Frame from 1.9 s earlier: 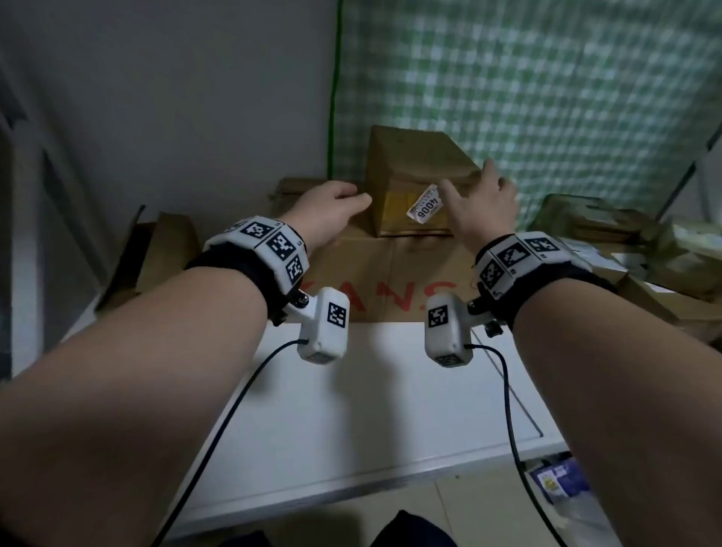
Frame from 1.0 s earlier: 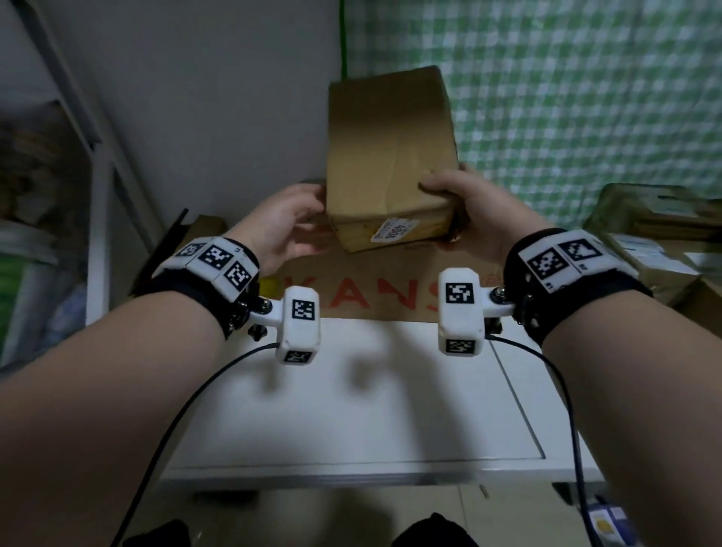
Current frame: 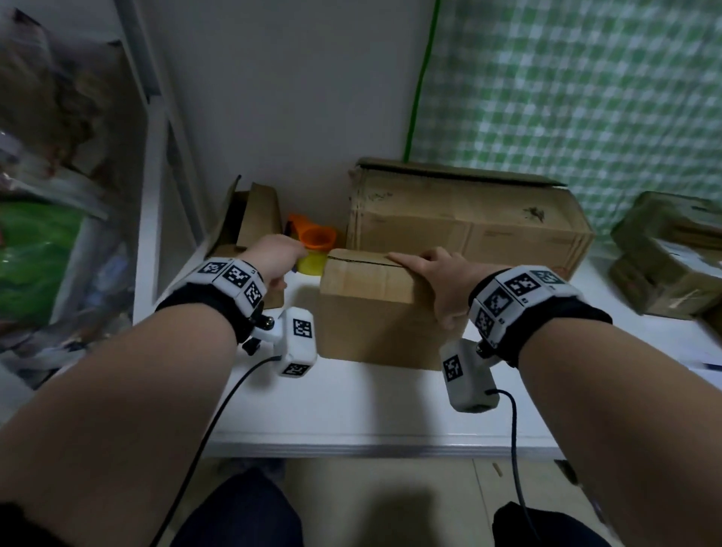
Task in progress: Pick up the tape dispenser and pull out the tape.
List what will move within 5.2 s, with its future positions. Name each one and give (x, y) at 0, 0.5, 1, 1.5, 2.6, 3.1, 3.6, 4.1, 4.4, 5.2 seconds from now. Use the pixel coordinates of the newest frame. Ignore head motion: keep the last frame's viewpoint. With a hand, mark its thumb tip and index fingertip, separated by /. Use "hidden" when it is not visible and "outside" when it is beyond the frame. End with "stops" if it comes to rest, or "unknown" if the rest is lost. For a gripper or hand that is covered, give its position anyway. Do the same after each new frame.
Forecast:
small cardboard box with 4006 label: (381, 308) (387, 298) (378, 292) (379, 294) (383, 336) (422, 359) (422, 359) (422, 359) (402, 351) (420, 358)
blue and orange tape dispenser with yellow tape roll: (312, 245) (312, 245) (312, 245) (310, 241) (321, 201) (473, 196) (499, 195) (488, 196) (520, 225) (484, 282)
left hand: (304, 248)/(307, 253) (293, 255)/(295, 258) (321, 263)/(315, 238) (314, 279)/(314, 252) (333, 195)/(320, 200) (378, 159)/(437, 205) (424, 176)/(451, 221) (440, 207)/(454, 234) (394, 278)/(385, 257) (384, 289)/(391, 271)
right hand: (448, 328)/(390, 253) (438, 305)/(399, 244) (426, 300)/(402, 249) (425, 303)/(404, 247) (423, 362)/(414, 281) (444, 275)/(437, 262) (506, 181)/(484, 198) (530, 161)/(457, 182) (525, 180)/(495, 192) (480, 217)/(466, 248)

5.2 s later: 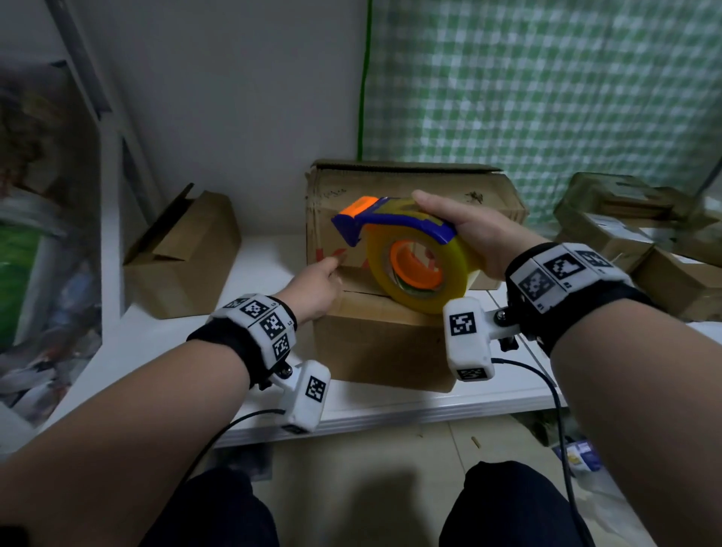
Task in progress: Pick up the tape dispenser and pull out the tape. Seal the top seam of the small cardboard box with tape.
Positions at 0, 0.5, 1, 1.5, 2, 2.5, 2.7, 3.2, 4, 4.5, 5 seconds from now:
blue and orange tape dispenser with yellow tape roll: (411, 250) (413, 249) (405, 250) (416, 257) (398, 261) (378, 276) (377, 277) (377, 281) (373, 284) (382, 272) (395, 268)
left hand: (340, 275)/(347, 259) (336, 213)/(345, 228) (333, 253)/(337, 249) (307, 264)/(307, 264) (306, 276)/(302, 283) (304, 284)/(303, 300) (310, 294)/(308, 306) (327, 305)/(317, 318) (313, 273)/(353, 294) (364, 312)/(340, 266) (363, 310)/(335, 265)
right hand: (408, 198)/(408, 230) (414, 203)/(412, 225) (412, 199)/(407, 231) (393, 203)/(408, 228) (380, 211)/(384, 227) (361, 225)/(370, 231) (354, 234)/(369, 230) (346, 238)/(373, 233) (342, 238)/(371, 244) (357, 215)/(376, 216) (365, 218)/(399, 226)

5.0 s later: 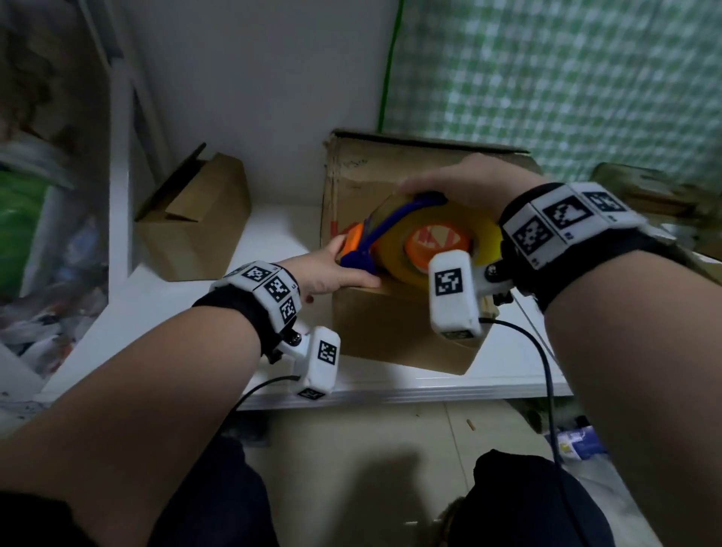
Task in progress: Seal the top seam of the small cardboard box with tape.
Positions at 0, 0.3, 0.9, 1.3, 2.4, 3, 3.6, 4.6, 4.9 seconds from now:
small cardboard box with 4006 label: (403, 320) (401, 318) (403, 316) (386, 313) (382, 311) (384, 302) (376, 303) stops
blue and orange tape dispenser with yellow tape roll: (423, 241) (449, 241) (509, 248) (475, 242) (534, 294) (571, 338) (543, 351) (544, 347) (510, 330)
left hand: (382, 284)/(354, 237) (388, 282)/(355, 241) (415, 291)/(388, 238) (382, 312)/(385, 251) (400, 320)/(424, 254) (393, 322)/(420, 252) (446, 271)/(434, 248) (431, 289)/(434, 247) (426, 290)/(435, 250)
right hand: (397, 185)/(431, 197) (419, 187)/(444, 207) (459, 192)/(493, 214) (441, 187)/(452, 216) (512, 248)/(497, 272) (554, 290)/(544, 314) (521, 300)/(520, 330) (518, 292)/(512, 313) (501, 283)/(492, 280)

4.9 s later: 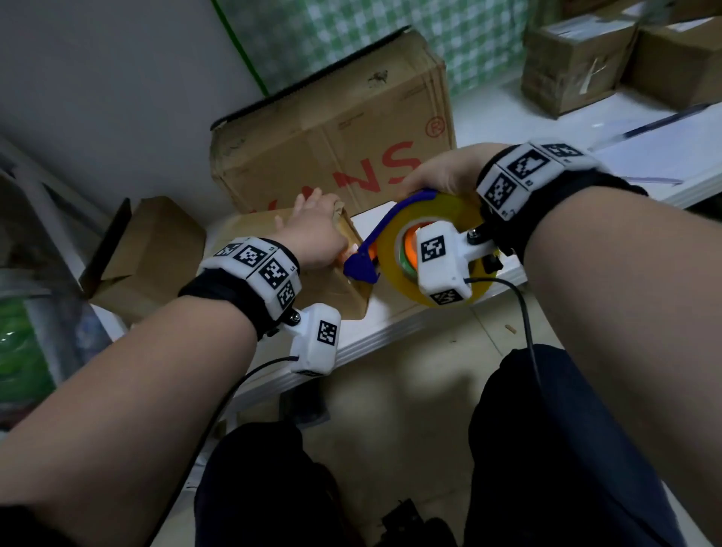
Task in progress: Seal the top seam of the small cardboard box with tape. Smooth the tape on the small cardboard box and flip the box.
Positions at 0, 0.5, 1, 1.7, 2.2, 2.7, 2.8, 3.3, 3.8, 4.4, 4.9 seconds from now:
small cardboard box with 4006 label: (307, 271) (312, 266) (303, 261) (305, 254) (305, 259) (309, 261) (307, 261) (293, 267) (295, 265) (298, 261) (299, 259)
blue and orange tape dispenser with yellow tape roll: (415, 245) (408, 204) (357, 235) (302, 246) stops
left hand: (339, 239)/(337, 194) (345, 249)/(336, 191) (328, 201)/(308, 178) (246, 251)/(252, 237) (278, 222)/(262, 196) (301, 244)/(291, 217) (290, 252)/(278, 223) (275, 286)/(243, 229) (273, 289)/(244, 234) (262, 284)/(221, 233) (252, 286)/(255, 228)
right hand: (397, 198)/(402, 196) (407, 183)/(445, 193) (392, 220)/(415, 219) (316, 194)/(337, 200) (313, 204)/(325, 178) (312, 208)/(325, 183) (310, 209)/(324, 183) (263, 242)/(269, 212) (273, 246)/(283, 227) (306, 257)/(322, 194) (310, 260)/(315, 222)

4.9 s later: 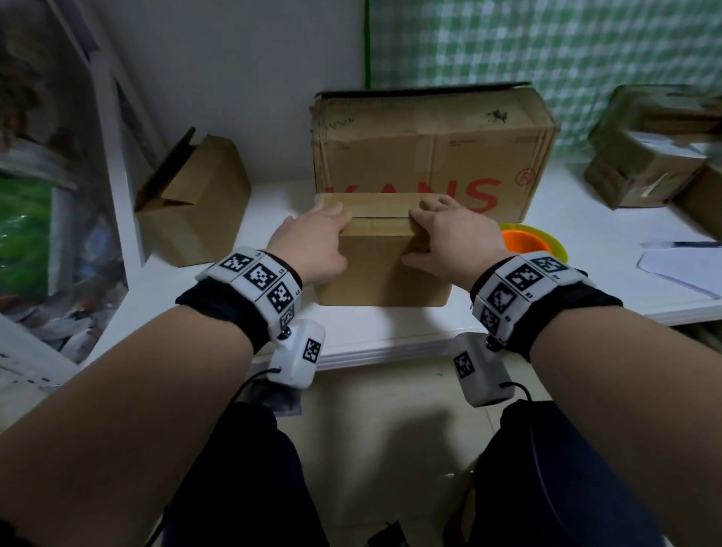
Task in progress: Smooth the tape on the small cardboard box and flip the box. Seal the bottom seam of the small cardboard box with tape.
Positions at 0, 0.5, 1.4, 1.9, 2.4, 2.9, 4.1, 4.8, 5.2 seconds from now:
small cardboard box with 4006 label: (381, 248) (383, 247) (401, 266) (378, 238) stops
blue and orange tape dispenser with yellow tape roll: (528, 242) (528, 242) (528, 242) (508, 251) (546, 194) (662, 193) (546, 216) (425, 231) (396, 240)
left hand: (333, 258)/(350, 205) (352, 241)/(348, 205) (445, 276)/(426, 210) (384, 248)/(413, 205) (411, 188)/(403, 185) (412, 156)/(413, 157) (321, 208)/(323, 220) (314, 232)/(314, 241) (328, 250)/(329, 261)
right hand: (402, 254)/(413, 220) (402, 247)/(427, 200) (456, 209)/(458, 239) (498, 272)/(511, 268) (517, 166)/(516, 192) (519, 143)/(518, 176) (443, 144)/(473, 162) (407, 166)/(443, 179) (405, 170)/(444, 179)

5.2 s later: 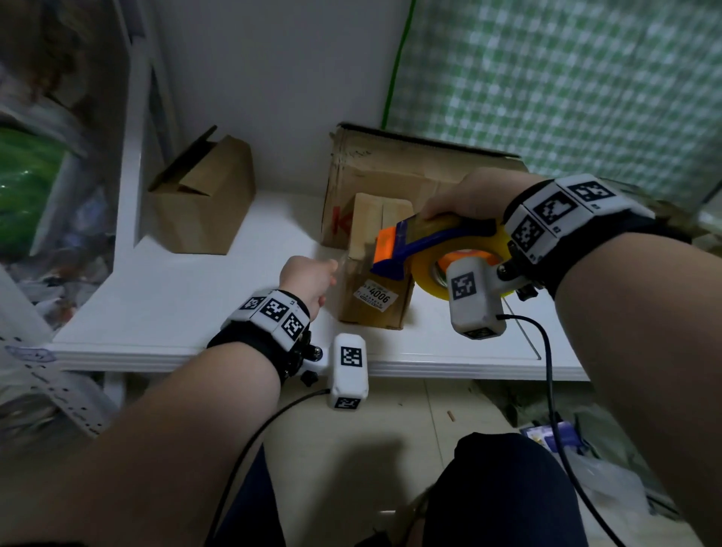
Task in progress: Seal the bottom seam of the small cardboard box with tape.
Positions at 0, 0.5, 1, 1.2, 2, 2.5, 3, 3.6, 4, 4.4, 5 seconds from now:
small cardboard box with 4006 label: (375, 264) (375, 264) (378, 262) (375, 266) (366, 264) (364, 258) (366, 258) (354, 258) stops
blue and orange tape dispenser with yellow tape roll: (446, 253) (436, 253) (437, 259) (444, 261) (443, 269) (496, 281) (487, 293) (466, 313) (505, 329) (469, 316) (462, 312)
left hand: (334, 262)/(334, 272) (343, 274)/(343, 285) (347, 229)/(352, 248) (381, 262)/(384, 246) (356, 280)/(372, 234) (347, 274)/(372, 233) (360, 287)/(373, 236) (410, 245)/(397, 231) (406, 261)/(396, 230) (389, 278)/(394, 226) (388, 285)/(398, 225)
right hand: (421, 206)/(451, 220) (414, 208)/(459, 221) (417, 216)/(461, 227) (414, 215)/(462, 224) (409, 230)/(433, 248) (465, 238)/(481, 260) (460, 259)/(474, 276) (448, 276)/(444, 297) (479, 286)/(480, 309) (438, 279)/(450, 302) (439, 268)/(447, 286)

